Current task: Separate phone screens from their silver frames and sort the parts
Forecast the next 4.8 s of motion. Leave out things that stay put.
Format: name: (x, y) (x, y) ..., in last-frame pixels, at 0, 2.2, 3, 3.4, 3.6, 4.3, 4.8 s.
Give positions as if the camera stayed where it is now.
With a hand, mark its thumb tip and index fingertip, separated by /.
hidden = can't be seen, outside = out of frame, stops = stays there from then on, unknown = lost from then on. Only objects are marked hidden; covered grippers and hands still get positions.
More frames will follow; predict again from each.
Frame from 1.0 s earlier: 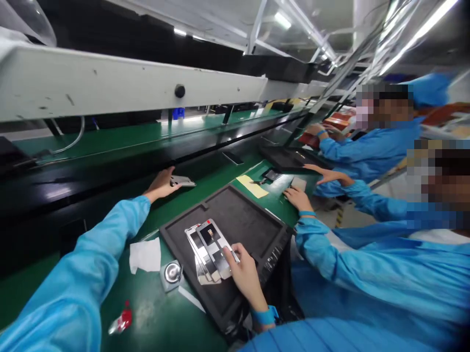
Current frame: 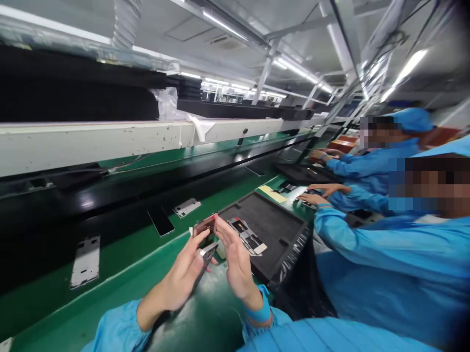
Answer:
silver phone frame: (205, 260) (168, 277) (166, 241) (161, 242) (167, 244) (176, 243) (173, 245)
black phone screen: (206, 228) (216, 238) (202, 256) (198, 258) (193, 249) (184, 242) (178, 242)
left hand: (199, 254)/(210, 230) (146, 223)/(181, 214) (146, 216)/(156, 205) (143, 225)/(152, 209) (156, 228)/(159, 212) (169, 226)/(167, 214) (171, 225)/(166, 213)
right hand: (230, 243)/(215, 223) (224, 236)/(197, 251) (207, 285)/(197, 244) (206, 289)/(194, 251) (200, 287)/(190, 243) (185, 273)/(182, 231) (176, 272)/(174, 235)

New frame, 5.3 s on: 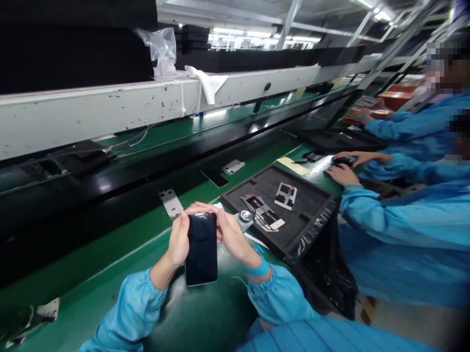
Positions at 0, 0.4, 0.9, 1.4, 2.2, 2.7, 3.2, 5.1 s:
silver phone frame: (201, 249) (212, 262) (209, 255) (189, 243) (205, 236) (223, 168) hidden (236, 159)
black phone screen: (201, 249) (212, 263) (209, 255) (189, 243) (205, 236) (223, 167) hidden (236, 159)
silver phone frame: (234, 166) (234, 166) (234, 166) (234, 166) (234, 166) (234, 166) (234, 166) (170, 201)
left hand: (185, 207)/(207, 213) (199, 222)/(218, 222) (194, 207)/(201, 212) (157, 196)/(170, 197) (144, 199)/(166, 196) (188, 146)/(200, 147) unknown

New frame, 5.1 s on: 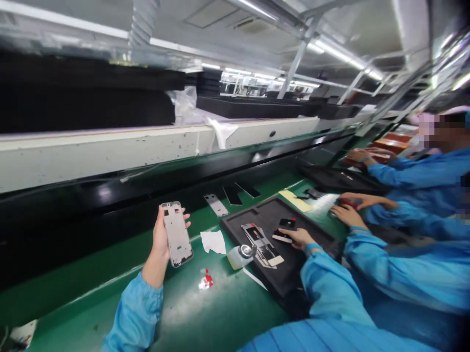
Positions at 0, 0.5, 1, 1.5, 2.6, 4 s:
silver phone frame: (176, 234) (210, 270) (198, 263) (215, 243) (194, 217) (189, 270)
black phone screen: (285, 230) (255, 228) (220, 222) (226, 232) (197, 202) (262, 267)
left hand: (164, 205)/(180, 209) (205, 233)/(234, 232) (202, 240)/(222, 230) (229, 268)/(231, 235) (191, 238)/(197, 215) (155, 233)/(195, 218)
right hand: (279, 206)/(279, 213) (245, 239)/(240, 233) (232, 237)/(226, 229) (243, 222)/(238, 222) (240, 238)/(235, 242) (259, 319)/(234, 261)

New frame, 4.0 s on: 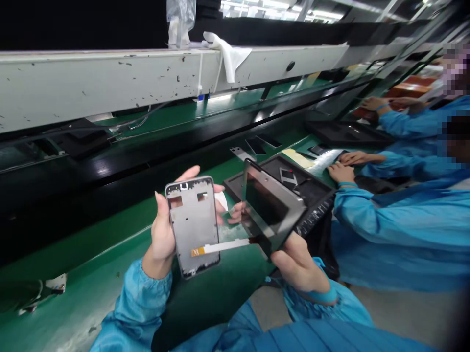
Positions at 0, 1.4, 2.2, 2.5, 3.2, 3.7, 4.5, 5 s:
silver phone frame: (194, 226) (196, 211) (208, 231) (225, 252) (210, 234) (200, 240) (196, 208) (215, 160)
black phone screen: (270, 208) (202, 200) (208, 231) (225, 253) (210, 234) (200, 240) (196, 208) (215, 160)
left hand: (157, 185)/(199, 168) (191, 198)/(189, 177) (174, 187)/(213, 185) (189, 216)/(228, 207) (191, 214)/(219, 199) (159, 215)/(197, 200) (144, 179)/(173, 169) (204, 139)/(207, 141)
right hand: (267, 252)/(242, 207) (205, 247)/(202, 198) (236, 197)/(203, 194) (250, 221)/(216, 246) (233, 251)/(208, 234) (224, 277)/(227, 282) (201, 254)/(198, 264) (312, 134)/(313, 138)

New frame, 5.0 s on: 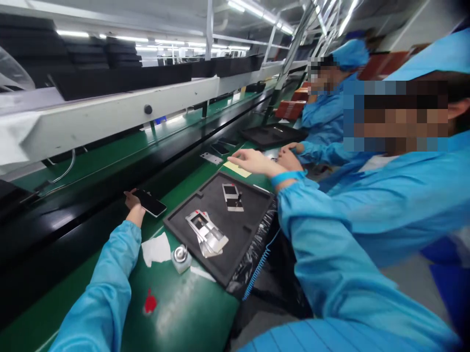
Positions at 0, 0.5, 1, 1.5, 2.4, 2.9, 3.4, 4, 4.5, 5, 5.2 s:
silver phone frame: (151, 202) (170, 189) (176, 185) stops
black phone screen: (151, 202) (170, 190) (175, 187) stops
silver phone frame: (211, 157) (213, 157) (203, 153) (161, 176) (98, 271) (94, 284) outside (63, 344) (94, 350) (103, 340) (116, 338)
black phone screen: (232, 197) hidden hidden hidden hidden (217, 201) (213, 229) (167, 297) (139, 305) (97, 297) (99, 297)
left hand: (129, 184)/(137, 184) (154, 182)/(154, 183) (177, 188)/(167, 185) (161, 172)/(160, 170) (58, 283)/(87, 246) (16, 330)/(79, 250) outside outside outside outside/(94, 348) outside/(85, 328)
right hand: (225, 162)/(230, 163) (213, 161)/(221, 152) (205, 157)/(211, 147) (167, 193)/(175, 173) unknown

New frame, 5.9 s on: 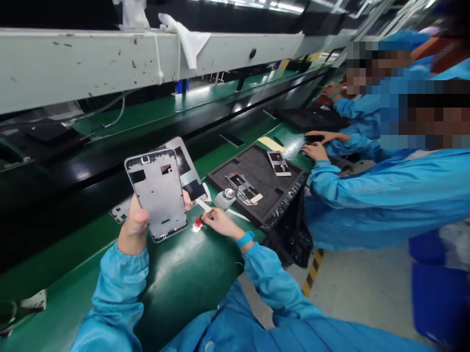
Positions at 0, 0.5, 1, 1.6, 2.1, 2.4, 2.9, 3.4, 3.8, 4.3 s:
silver phone frame: (157, 195) (170, 209) (185, 226) (181, 196) (163, 192) (161, 193) (167, 199) (185, 204) (184, 204) (197, 223)
black phone screen: (186, 169) (206, 186) (225, 203) (251, 189) (231, 202) (219, 201) (215, 206) (192, 197) (188, 198) (197, 223)

